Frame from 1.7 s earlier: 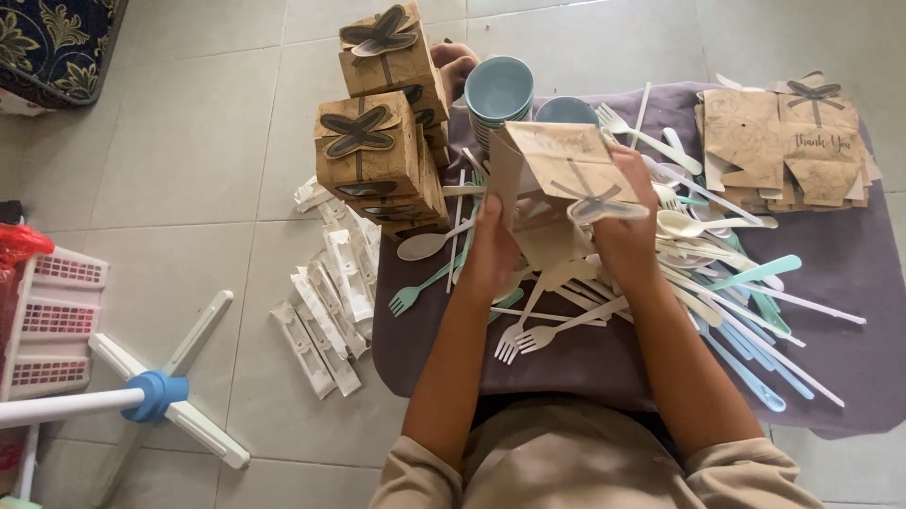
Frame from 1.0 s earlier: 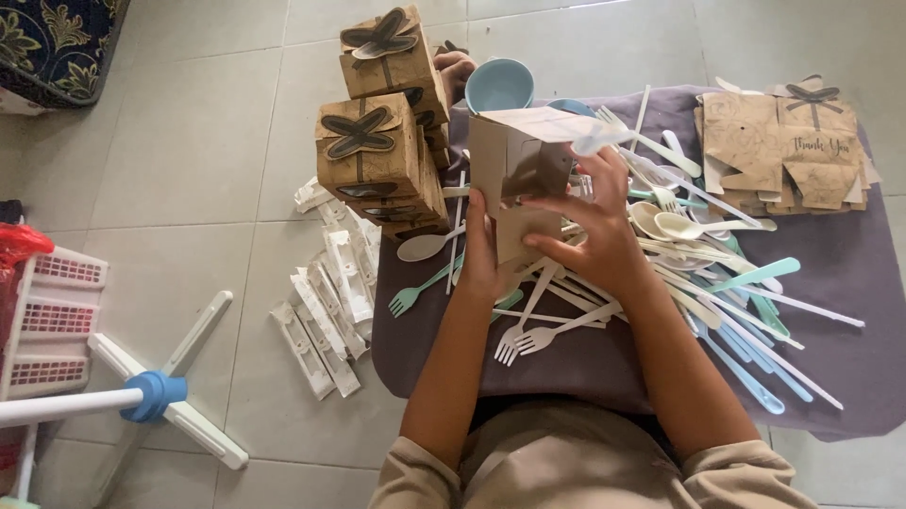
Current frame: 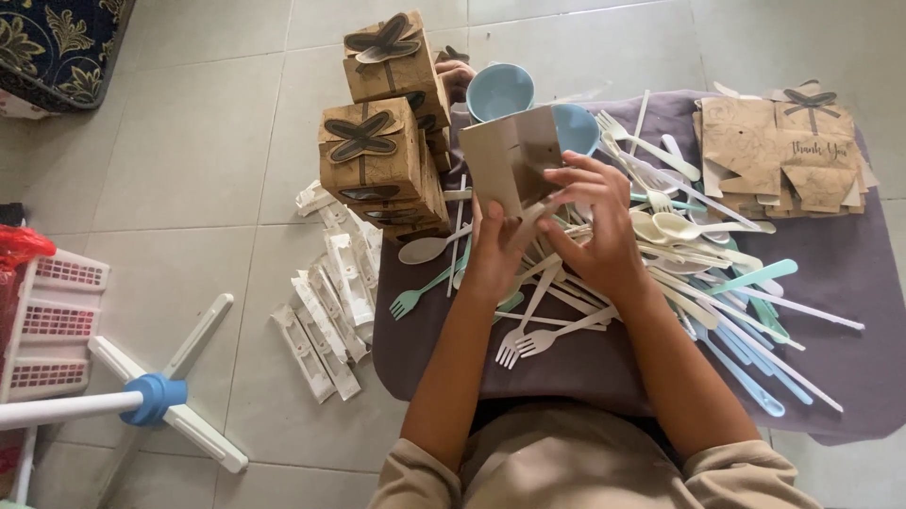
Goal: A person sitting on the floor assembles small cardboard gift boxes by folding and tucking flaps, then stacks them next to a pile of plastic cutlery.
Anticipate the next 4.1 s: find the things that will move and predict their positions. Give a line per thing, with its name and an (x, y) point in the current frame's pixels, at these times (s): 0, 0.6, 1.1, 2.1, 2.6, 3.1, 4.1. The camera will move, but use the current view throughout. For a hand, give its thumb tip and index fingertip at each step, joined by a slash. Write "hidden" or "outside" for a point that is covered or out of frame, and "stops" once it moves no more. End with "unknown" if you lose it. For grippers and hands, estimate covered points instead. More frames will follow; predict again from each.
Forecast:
brown cardboard gift box: (518, 167) (530, 164) (551, 179) (582, 210) (575, 203) (530, 168) (530, 166)
left hand: (487, 210)/(480, 176) (500, 209)/(481, 172) (513, 220)/(496, 171) (553, 249)/(564, 184) (532, 237)/(542, 184) (467, 218)/(511, 202) (466, 205)/(519, 200)
right hand: (532, 225)/(552, 197) (543, 212)/(548, 208) (598, 192)/(622, 161) (618, 182)/(620, 167) (619, 178)/(610, 155) (639, 145)/(668, 108) (588, 154)/(582, 129)

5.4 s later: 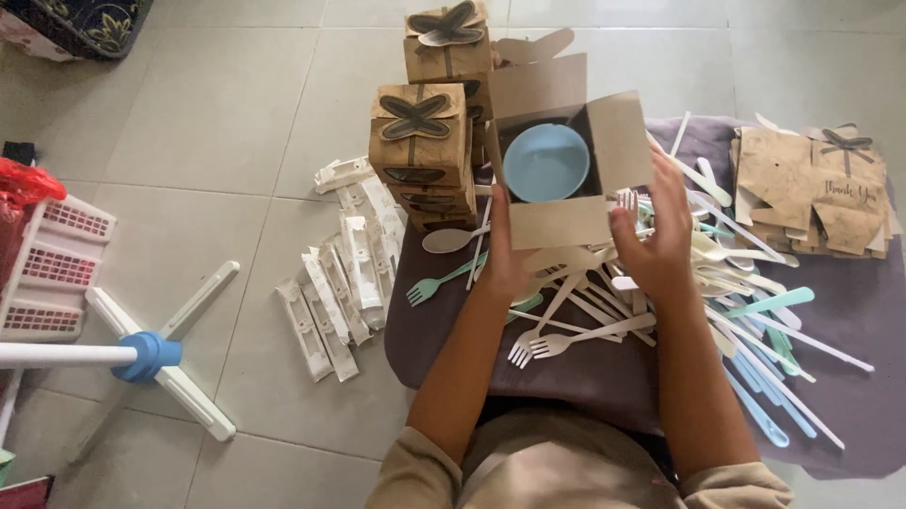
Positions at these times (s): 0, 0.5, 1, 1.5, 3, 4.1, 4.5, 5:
brown cardboard gift box: (555, 167) (577, 175) (571, 172) (612, 197) (611, 212) (607, 205) (599, 207) (599, 213)
small blue plastic cup: (546, 163) (573, 170) hidden hidden hidden hidden hidden hidden
left hand: (492, 194)/(547, 198) (464, 191)/(556, 193) (559, 202)/(521, 161) (596, 239)/(568, 163) (619, 255)/(597, 178) (588, 220)/(583, 208) (582, 219)/(573, 210) (594, 238)/(585, 219)
right hand: (616, 206)/(622, 158) (591, 225)/(605, 185) (575, 248)/(591, 196) (639, 193)/(672, 168) (667, 192)/(652, 173) (637, 197)/(657, 157) (608, 213)/(603, 195) (587, 220)/(605, 202)

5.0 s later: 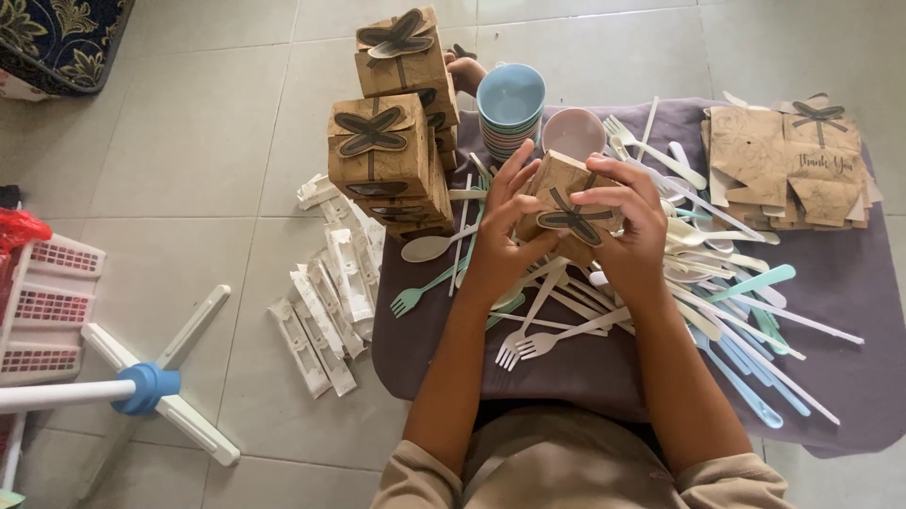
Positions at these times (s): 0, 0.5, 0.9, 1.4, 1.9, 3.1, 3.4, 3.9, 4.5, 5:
brown cardboard gift box: (569, 206) (571, 206) (569, 204) (575, 202) (575, 205) (557, 203) (564, 202) (563, 186) (560, 188) (570, 188)
left hand: (567, 232)/(556, 214) (572, 239)/(557, 218) (573, 232)/(561, 219) (573, 224)/(572, 211) (572, 224)/(564, 215) (555, 205)/(517, 206) (546, 203)/(541, 208) (560, 209)/(542, 193) (554, 206)/(542, 203) (547, 203)/(536, 203)
right hand: (557, 214)/(573, 195) (551, 226)/(576, 192) (563, 211)/(574, 196) (568, 206)/(582, 196) (576, 205)/(585, 197) (566, 211)/(572, 200) (565, 204)/(580, 193) (596, 194)/(585, 185) (570, 205)/(586, 206) (576, 205)/(624, 152)

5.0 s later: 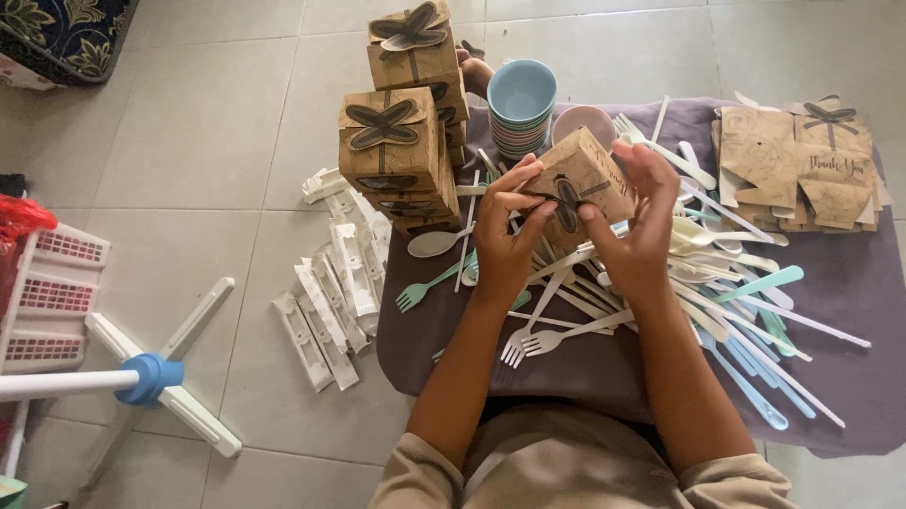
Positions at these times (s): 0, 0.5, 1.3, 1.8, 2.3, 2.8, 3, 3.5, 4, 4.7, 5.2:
brown cardboard gift box: (576, 185) (583, 202) (606, 152) (615, 160) (625, 154) (573, 162) (413, 78) (402, 64) (409, 69) (405, 81) (401, 75)
left hand: (553, 200)/(542, 200) (568, 214)/(540, 154) (521, 222)/(512, 134) (593, 256)/(549, 154) (627, 222)/(571, 137) (548, 215)/(517, 138) (390, 105)/(324, 54) (357, 46)/(297, 11) (362, 41)/(312, 20) (376, 60)/(347, 68) (327, 186)/(276, 173)
right hand: (582, 202)/(631, 149) (601, 198)/(629, 148) (585, 204)/(637, 136) (602, 202)/(652, 138) (604, 213)/(679, 140) (660, 243)/(690, 134) (689, 202)/(711, 121) (683, 183)/(688, 121) (679, 173)/(681, 120) (684, 172)/(664, 129) (674, 171)/(666, 129)

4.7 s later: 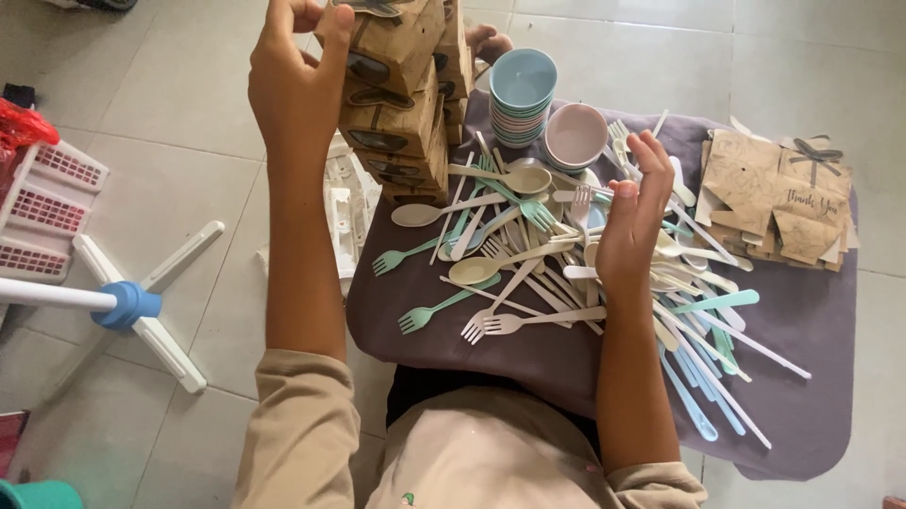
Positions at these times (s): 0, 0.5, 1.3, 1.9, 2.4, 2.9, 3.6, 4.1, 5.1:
brown "Thank You" cardboard box blank: (777, 194) (777, 194) (777, 194) (777, 194) (777, 194) (782, 199) (808, 178) (701, 143) (618, 166)
left hand: (346, 12)/(324, 19) (286, 132)/(237, 108) (499, 309)/(461, 245) (498, 298)/(452, 239) (494, 298)/(476, 249) (492, 297)/(483, 255) (491, 302)/(478, 255) (559, 225)/(542, 144) (546, 211)/(533, 209)
right hand: (633, 179)/(628, 137) (628, 179)/(632, 138) (621, 176)/(633, 138) (670, 171)/(706, 135) (794, 203)/(844, 172) (781, 223)/(874, 199) (866, 183)/outside (746, 160)/(792, 143) (692, 167)/(719, 158)

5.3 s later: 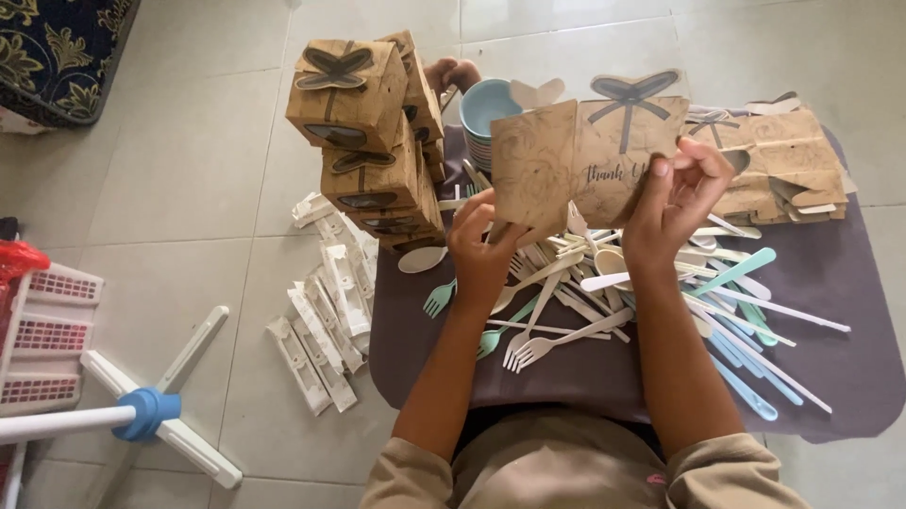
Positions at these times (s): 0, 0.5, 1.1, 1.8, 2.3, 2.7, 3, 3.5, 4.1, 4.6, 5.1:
brown "Thank You" cardboard box blank: (583, 161) (537, 152) (530, 155) (583, 138) (585, 136) (612, 143) (615, 144) (611, 143) (604, 140) (618, 136) (631, 136)
left hand: (525, 217)/(512, 217) (493, 213)/(490, 187) (499, 226)/(485, 189) (556, 234)/(504, 150) (539, 219)/(515, 161) (533, 215)/(532, 176) (537, 216)/(537, 177) (541, 218)/(532, 173) (542, 218)/(531, 171) (546, 217)/(540, 177) (558, 218)/(519, 174)
right hand: (663, 155)/(687, 138) (553, 196)/(627, 118) (560, 190)/(631, 116) (641, 159)/(635, 144) (643, 151)/(666, 131) (643, 178)/(671, 149) (655, 175)/(668, 163) (651, 167)/(666, 155) (623, 170)/(659, 135) (650, 167)/(668, 143) (664, 168)/(674, 149)

